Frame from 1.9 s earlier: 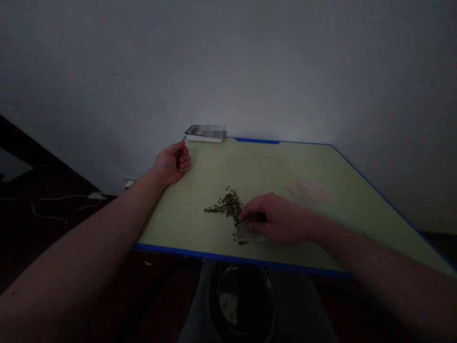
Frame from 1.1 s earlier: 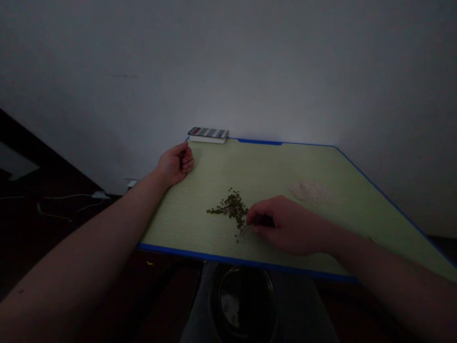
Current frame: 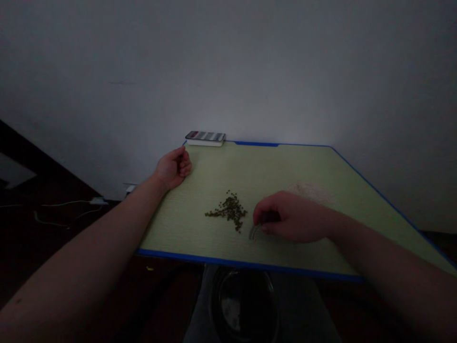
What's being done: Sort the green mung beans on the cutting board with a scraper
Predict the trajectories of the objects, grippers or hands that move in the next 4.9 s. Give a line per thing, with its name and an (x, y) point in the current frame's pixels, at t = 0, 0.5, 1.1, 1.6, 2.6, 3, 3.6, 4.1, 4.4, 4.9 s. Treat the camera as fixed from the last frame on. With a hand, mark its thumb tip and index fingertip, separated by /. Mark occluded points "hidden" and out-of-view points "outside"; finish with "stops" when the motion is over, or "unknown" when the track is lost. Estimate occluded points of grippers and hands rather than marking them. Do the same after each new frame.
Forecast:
clear plastic protractor scraper: (263, 234) (256, 230) (265, 218) (258, 209) (257, 231) (252, 237) (228, 256) (258, 232) (264, 240) (261, 229)
right hand: (268, 231)/(257, 231) (262, 225)/(254, 224) (270, 214)/(264, 213) (262, 208)/(254, 206) (259, 224)/(250, 225) (256, 232)/(246, 235) (234, 283)/(220, 264) (275, 255)/(256, 239) (293, 274)/(265, 251) (283, 259)/(260, 237)

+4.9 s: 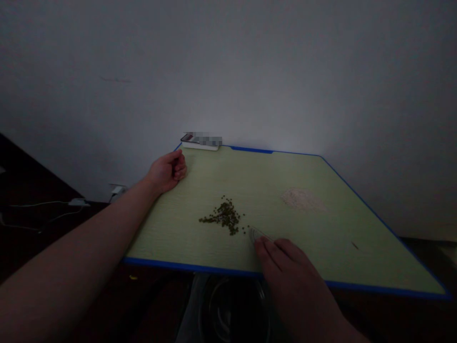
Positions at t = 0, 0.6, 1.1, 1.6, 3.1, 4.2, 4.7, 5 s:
clear plastic protractor scraper: (256, 236) (283, 202) (264, 200) (256, 232) (251, 221) (248, 258) (247, 249) (247, 239)
right hand: (278, 267)/(255, 244) (301, 219)/(280, 205) (281, 206)/(266, 200) (281, 237)/(258, 234) (261, 219)/(251, 215) (261, 249)/(250, 252) (273, 266)/(247, 254) (268, 266)/(246, 246)

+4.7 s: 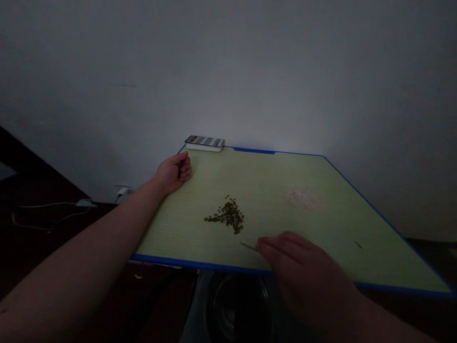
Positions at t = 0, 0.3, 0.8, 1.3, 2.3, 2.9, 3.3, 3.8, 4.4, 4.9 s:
clear plastic protractor scraper: (251, 247) (250, 238) (251, 224) (273, 213) (238, 185) (259, 214) (254, 221) (253, 218) (253, 226) (252, 225)
right hand: (276, 263)/(251, 251) (272, 263)/(250, 245) (264, 245)/(248, 232) (294, 228)/(272, 217) (249, 181)/(239, 178) (271, 208)/(260, 206) (267, 215)/(255, 213) (263, 213)/(252, 210) (265, 219)/(252, 219) (264, 219)/(252, 214)

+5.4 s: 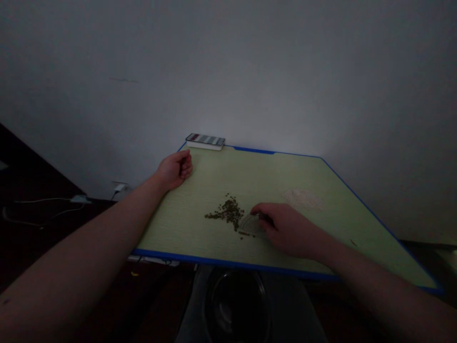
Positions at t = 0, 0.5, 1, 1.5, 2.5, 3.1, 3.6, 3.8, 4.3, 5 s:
clear plastic protractor scraper: (251, 225) (257, 219) (254, 218) (254, 217) (251, 216) (252, 222) (252, 219) (251, 218) (240, 233) (250, 248)
right hand: (263, 219)/(250, 215) (269, 216)/(259, 212) (264, 215)/(255, 210) (265, 213)/(255, 209) (260, 215)/(249, 211) (263, 217)/(251, 213) (260, 217)/(248, 212) (257, 215)/(245, 212) (251, 225)/(238, 226) (265, 241)/(255, 244)

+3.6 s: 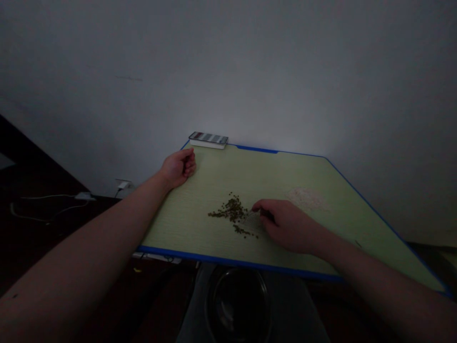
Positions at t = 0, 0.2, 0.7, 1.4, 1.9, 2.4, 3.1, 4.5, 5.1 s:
clear plastic protractor scraper: (256, 218) (255, 218) (245, 233) (254, 248) (254, 240) (235, 244) (274, 243) (264, 196) (256, 198)
right hand: (265, 216)/(252, 212) (261, 214)/(249, 212) (255, 225)/(242, 226) (270, 241)/(259, 244) (267, 237)/(252, 232) (248, 238)/(236, 236) (293, 252)/(274, 248) (273, 201)/(265, 196) (266, 200)/(257, 197)

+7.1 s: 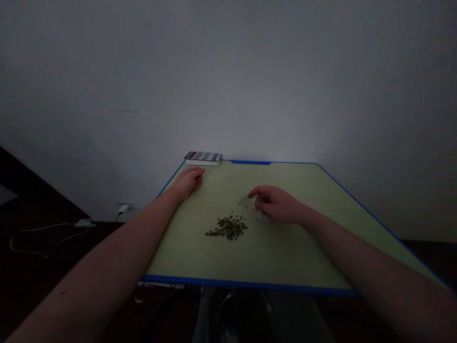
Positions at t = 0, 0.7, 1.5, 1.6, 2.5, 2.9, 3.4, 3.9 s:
clear plastic protractor scraper: (251, 206) (250, 198) (264, 228) (267, 228) (271, 234) (270, 235) (268, 231) (269, 231)
right hand: (259, 206)/(250, 200) (258, 194)/(248, 191) (271, 222)/(257, 218) (274, 222)/(260, 219) (277, 226)/(264, 225) (275, 227)/(262, 226) (276, 226)/(264, 223) (276, 224)/(265, 221)

